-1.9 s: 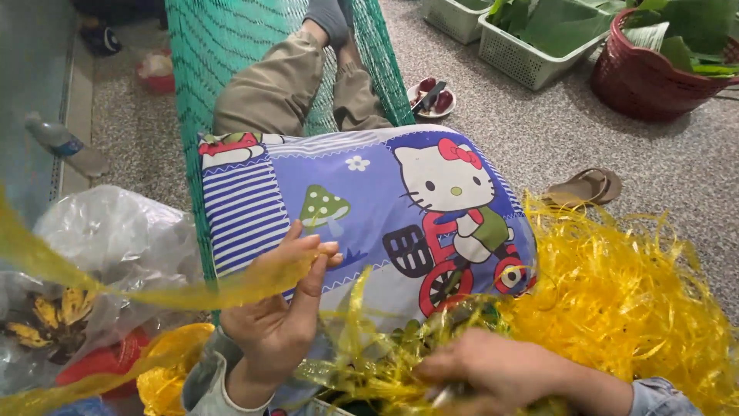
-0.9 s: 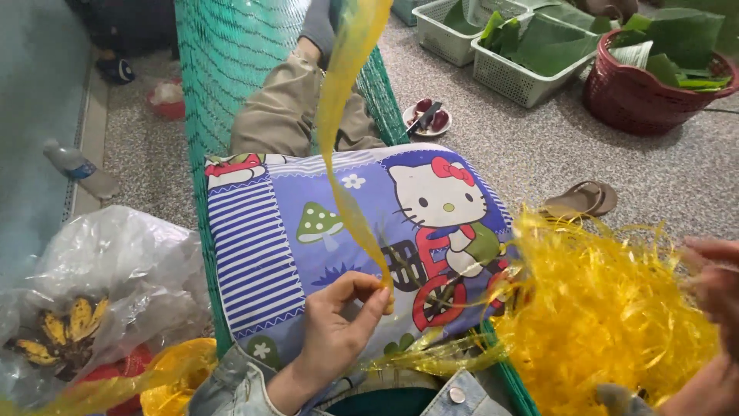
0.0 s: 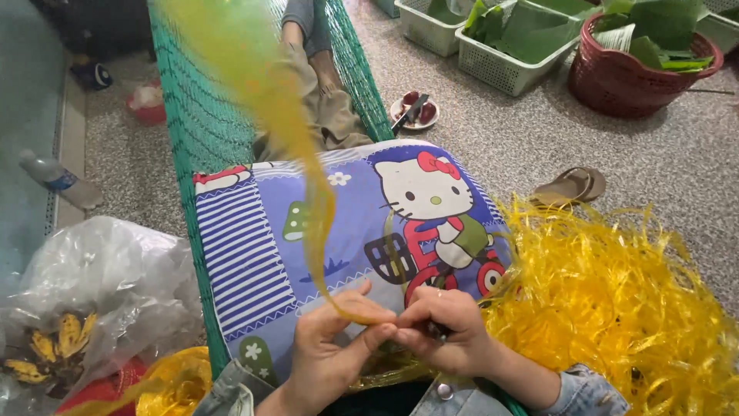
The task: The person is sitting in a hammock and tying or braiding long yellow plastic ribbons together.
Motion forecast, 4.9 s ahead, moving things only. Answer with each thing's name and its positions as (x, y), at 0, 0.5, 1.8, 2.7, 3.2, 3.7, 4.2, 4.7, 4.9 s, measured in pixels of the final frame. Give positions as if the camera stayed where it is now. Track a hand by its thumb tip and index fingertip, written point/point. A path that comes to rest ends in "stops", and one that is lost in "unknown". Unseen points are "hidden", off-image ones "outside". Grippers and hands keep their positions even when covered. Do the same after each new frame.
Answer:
long yellow plastic ribbon: (352, 310) (373, 296) (380, 280) (400, 288) (392, 278) (393, 274) (392, 277) (371, 286) (380, 283)
small dark thread snips: (436, 330) (438, 321) (445, 305) (436, 297) (435, 325) (436, 321) (446, 319) stops
left hand: (392, 330)/(390, 320) (399, 342)/(389, 308) (393, 311)/(390, 310) (385, 321)/(389, 311) (391, 309)/(384, 311) (393, 311)/(390, 308) (392, 310)/(389, 309) (393, 303)/(389, 295) (387, 306)/(380, 297)
right hand: (397, 338)/(404, 331) (401, 324)/(404, 322) (402, 307)/(404, 308) (411, 283)/(413, 270) (404, 319)/(398, 306) (402, 311)/(398, 302) (413, 304)/(413, 302) (407, 316)/(398, 320) (407, 316)/(400, 322)

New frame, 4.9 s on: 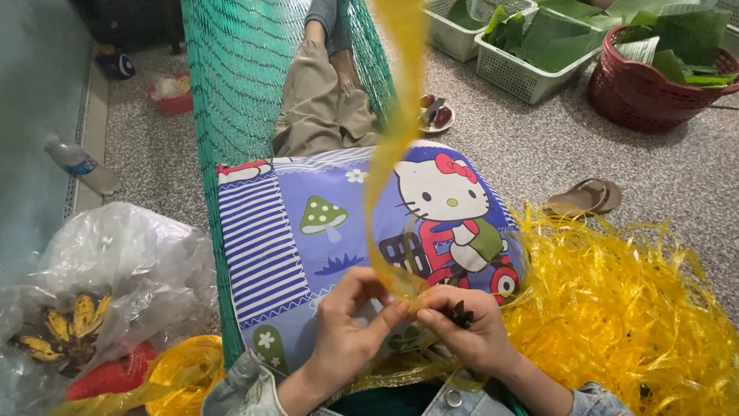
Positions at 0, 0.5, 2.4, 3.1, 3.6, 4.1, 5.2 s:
long yellow plastic ribbon: (395, 280) (393, 269) (281, 173) (397, 245) (381, 316) (419, 295) (203, 154)
small dark thread snips: (458, 314) (444, 331) hidden (461, 321) (449, 351) hidden hidden
left hand: (401, 303)/(395, 293) (395, 298)/(411, 258) (337, 189)/(367, 153) (433, 301)/(457, 221) unknown
right hand: (420, 314)/(413, 320) (410, 331)/(403, 327) (499, 278)/(487, 284) (430, 312)/(407, 296) (451, 347)/(437, 345) (468, 352)/(452, 284) (571, 250)/(566, 237)

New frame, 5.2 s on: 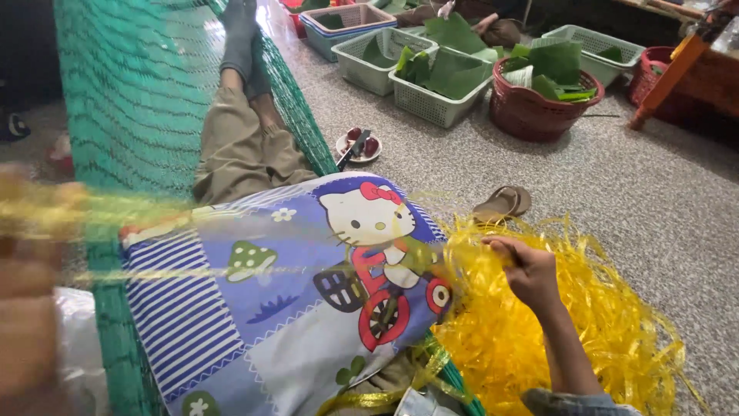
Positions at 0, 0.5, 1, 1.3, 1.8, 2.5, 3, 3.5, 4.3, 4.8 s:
long yellow plastic ribbon: (104, 216) (180, 219) (265, 294) (356, 297) (386, 311) (351, 312) (381, 317) (388, 319) (386, 318) (383, 332)
small dark thread snips: hidden hidden (581, 257) (522, 282) (408, 330) hidden hidden hidden (424, 317) (414, 335)
left hand: outside/(35, 160) (21, 226)/(105, 257) (277, 309)/(318, 325) (356, 334)/(359, 340) (290, 318)/(294, 281) (349, 351)/(363, 329) (367, 375)/(392, 338) (366, 381)/(399, 337) (383, 374)/(370, 347) (379, 364)/(398, 373)
right hand: (493, 253)/(487, 243) (476, 286)/(468, 266) (578, 256)/(539, 246) (389, 352)/(377, 300) (371, 338)/(367, 335) (388, 347)/(381, 349) (381, 359)/(384, 367) (381, 376)/(414, 372) (385, 330)/(386, 328) (384, 353)/(368, 354)

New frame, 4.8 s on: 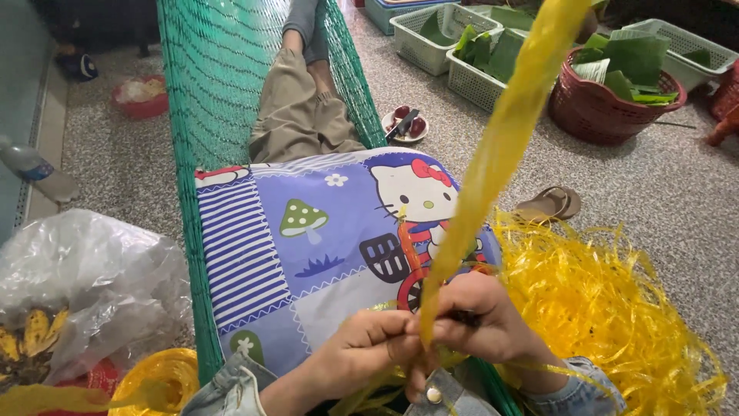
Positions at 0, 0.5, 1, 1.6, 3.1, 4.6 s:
long yellow plastic ribbon: (428, 310) (409, 293) (414, 303) (416, 285) (410, 301) (432, 291)
small dark thread snips: (464, 317) (462, 315) (465, 318) (473, 306) (459, 339) (456, 329)
left hand: (420, 340)/(436, 352) (406, 312)/(408, 304) (411, 322)/(401, 294) (403, 311)/(397, 310) (411, 330)/(399, 323) (399, 336)/(425, 308)
right hand: (433, 329)/(414, 328) (419, 313)/(422, 312) (425, 317)/(430, 320) (437, 303)/(439, 297) (420, 327)/(414, 319) (419, 328)/(408, 314)

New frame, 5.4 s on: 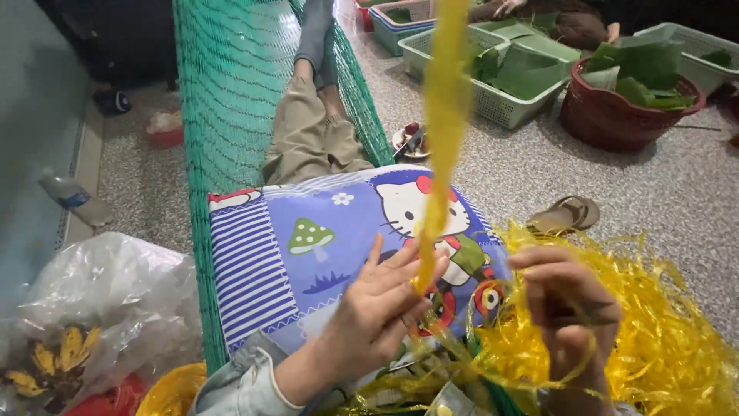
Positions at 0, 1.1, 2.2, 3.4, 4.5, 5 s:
long yellow plastic ribbon: (425, 272) (356, 246) (292, 168) (247, 207) (418, 299) (428, 299)
small dark thread snips: (577, 314) hidden hidden (395, 355) (497, 321) (458, 323)
left hand: (424, 302)/(442, 264) (377, 262)/(415, 228) (304, 176)/(379, 183) (189, 159)/(281, 133) (425, 327)/(435, 321) (421, 340)/(424, 331)
right hand: (546, 332)/(517, 277) (585, 250)/(594, 236) (502, 349)/(460, 298) (413, 354)/(399, 342) (438, 319)/(465, 254) (424, 328)/(411, 321)

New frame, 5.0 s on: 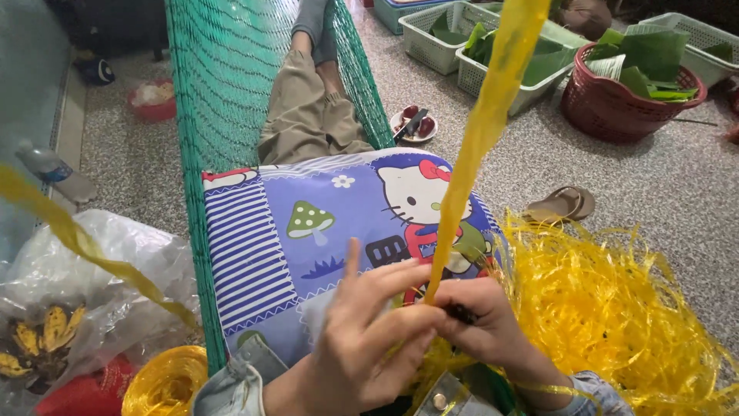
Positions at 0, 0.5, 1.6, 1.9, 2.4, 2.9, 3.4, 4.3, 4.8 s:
long yellow plastic ribbon: (433, 289) (427, 284) (458, 301) (462, 304) (456, 304) (431, 304) (443, 314) (428, 293) (438, 279)
small dark thread snips: (462, 313) (471, 313) hidden hidden (500, 312) (482, 337) (493, 328) (475, 309) (490, 297)
left hand: (426, 331)/(431, 322) (420, 320)/(440, 307) (445, 357)/(465, 328) (438, 354)/(466, 330) (447, 367)/(453, 347) (436, 330)/(425, 323) (440, 331)/(432, 329) (439, 322)/(433, 290) (433, 318)/(427, 312)
right hand: (427, 317)/(412, 310) (447, 321)/(438, 318) (446, 355)/(460, 366) (443, 351)/(472, 356) (462, 324)/(457, 296) (439, 337)/(448, 334) (455, 331)/(436, 306) (438, 303)/(447, 298) (453, 280)/(460, 274)

